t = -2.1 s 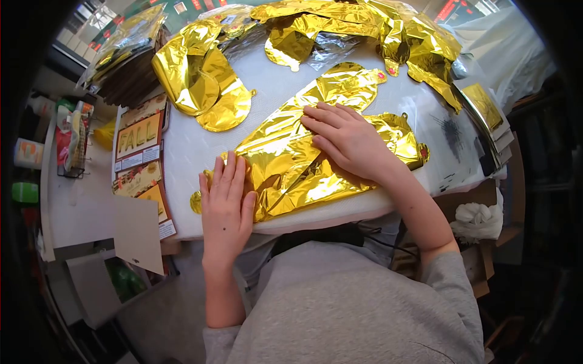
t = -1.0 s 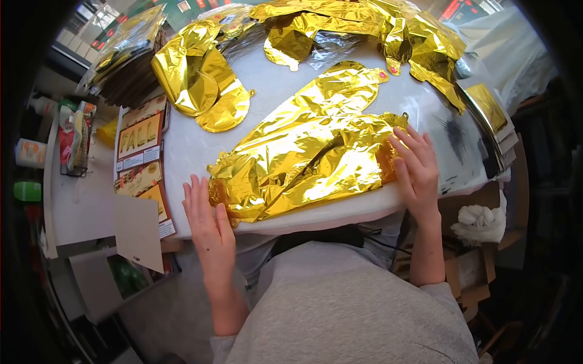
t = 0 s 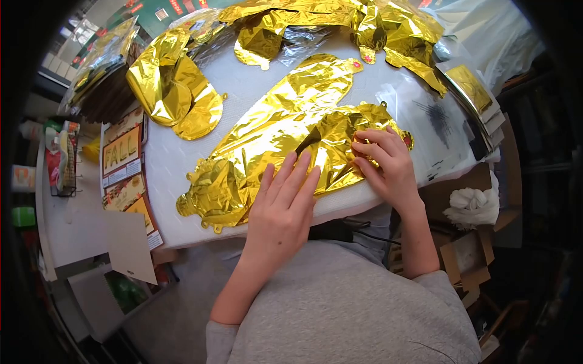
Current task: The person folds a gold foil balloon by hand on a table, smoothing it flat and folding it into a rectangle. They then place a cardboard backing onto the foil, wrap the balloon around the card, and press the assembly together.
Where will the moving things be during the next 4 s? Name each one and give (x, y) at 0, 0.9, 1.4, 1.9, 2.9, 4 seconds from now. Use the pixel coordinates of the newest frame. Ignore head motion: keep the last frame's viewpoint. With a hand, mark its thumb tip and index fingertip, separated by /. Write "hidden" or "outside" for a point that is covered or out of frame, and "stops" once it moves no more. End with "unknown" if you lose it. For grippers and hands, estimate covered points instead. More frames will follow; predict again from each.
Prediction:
gold foil balloon: (293, 147) (314, 137) (284, 149) (286, 150) (282, 165) (283, 162)
left hand: (303, 200)/(316, 168) (323, 186)/(315, 145) (323, 186)/(314, 144) (323, 186)/(313, 145) (323, 186)/(310, 159) (264, 199)/(250, 181)
right hand: (360, 159)/(359, 145) (343, 205)/(344, 188) (359, 201)/(355, 188) (308, 87)/(284, 79) (347, 172)/(333, 155) (329, 179)/(307, 149)

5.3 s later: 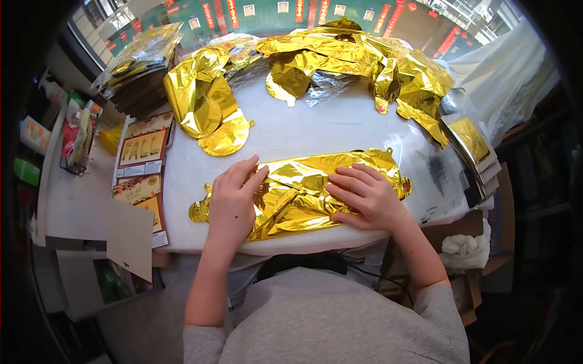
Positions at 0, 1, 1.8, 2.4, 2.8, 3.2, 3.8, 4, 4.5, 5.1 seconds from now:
gold foil balloon: (297, 193) (303, 193) (304, 191) (302, 194) (298, 195) (296, 195) (293, 196) (292, 197) (366, 175) (367, 176)
gray cardboard backing card: (130, 238) (130, 238) (130, 238) (130, 238) (130, 238) (130, 238) (130, 238) (129, 237) (288, 208) (278, 200)
left hand: (248, 190)/(262, 167) (280, 196)/(282, 165) (307, 206)/(298, 170) (312, 205)/(298, 170) (303, 200)/(283, 165) (193, 178)/(209, 162) (156, 277)/(137, 256) (142, 277)/(134, 261) (255, 257)/(269, 239) (295, 212)/(296, 176)
right hand: (334, 216)/(328, 187) (349, 208)/(342, 188) (297, 197)/(303, 160) (326, 191)/(328, 156) unknown

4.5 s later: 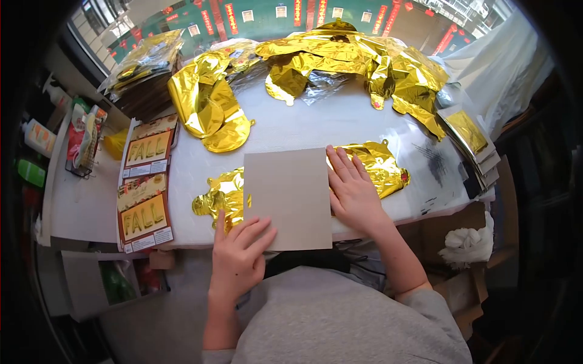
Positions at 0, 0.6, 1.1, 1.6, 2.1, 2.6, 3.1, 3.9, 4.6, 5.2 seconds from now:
gold foil balloon: (364, 168) (365, 169) (329, 182) (339, 179) (341, 177) (343, 174) (300, 172) (259, 197) (255, 196) (260, 193)
gray cardboard backing card: (288, 199) (279, 193) (279, 192) (281, 192) (282, 192) (281, 192) (254, 174) (265, 157) (268, 237) (278, 247)
left hand: (257, 249)/(270, 231) (296, 205)/(295, 170) (300, 204)/(306, 168) (300, 203)/(304, 167) (301, 204)/(303, 167) (300, 204)/(303, 167) (302, 206)/(302, 180) (301, 207)/(297, 183) (264, 260)/(250, 259) (271, 274)/(282, 271)
right hand: (327, 188)/(323, 161) (323, 189)/(321, 157) (335, 180)/(333, 148) (383, 217)/(364, 210) (375, 190)/(365, 189) (354, 182)/(358, 170) (303, 204)/(303, 184) (287, 193)/(291, 156) (283, 194)/(289, 160) unknown

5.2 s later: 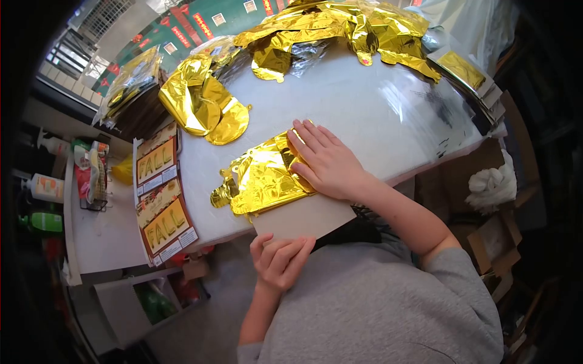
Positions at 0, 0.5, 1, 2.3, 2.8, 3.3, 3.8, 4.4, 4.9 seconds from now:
gold foil balloon: (272, 172) (276, 169) (225, 188) (305, 164) (294, 143) (272, 162) (251, 182) (243, 179) (249, 181)
gray cardboard backing card: (301, 218) (227, 207) (276, 160) (254, 159) (241, 158) (233, 159) (303, 167) (294, 163) (294, 163)
left hand: (301, 248)/(310, 241) (232, 289)/(235, 289) (271, 224)/(267, 223) (313, 222)/(303, 195) (310, 222)/(301, 196) unknown

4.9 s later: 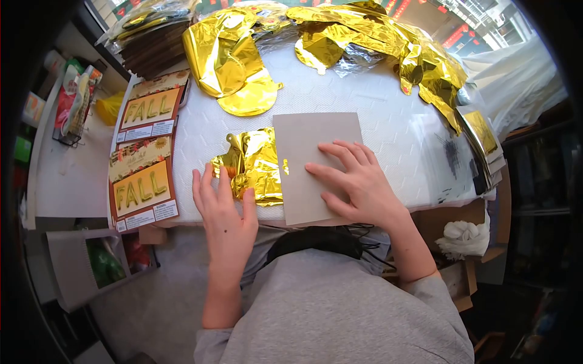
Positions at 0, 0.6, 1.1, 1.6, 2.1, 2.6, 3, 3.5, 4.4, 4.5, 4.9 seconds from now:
left hand: (246, 192)/(221, 168) (282, 189)/(231, 147) (264, 180)/(221, 155) (254, 199)/(231, 142) (255, 190)/(254, 155) (243, 185)/(204, 155) (266, 195)/(218, 155) (247, 190)/(227, 170) (258, 170)/(230, 145) stops

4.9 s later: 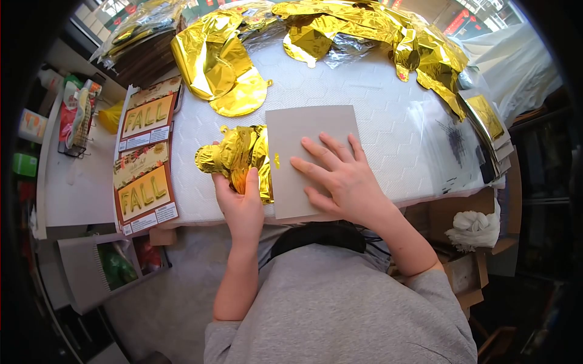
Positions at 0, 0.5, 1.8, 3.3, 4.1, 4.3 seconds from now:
gold foil balloon: (243, 158) (299, 149) (291, 156) (320, 148) (321, 180) (336, 181)
gray cardboard backing card: (313, 161) (322, 150) (330, 138) (398, 137) stops
left hand: (252, 168)/(221, 146) (313, 170)/(287, 125) (269, 156)/(266, 128) (298, 160)/(282, 123) (283, 197)/(285, 152) (309, 187)/(302, 144)
right hand: (312, 189)/(297, 160) (314, 191)/(304, 164) (311, 188)/(311, 168) (315, 214)/(307, 166) (339, 208)/(340, 196) (361, 190)/(348, 190)

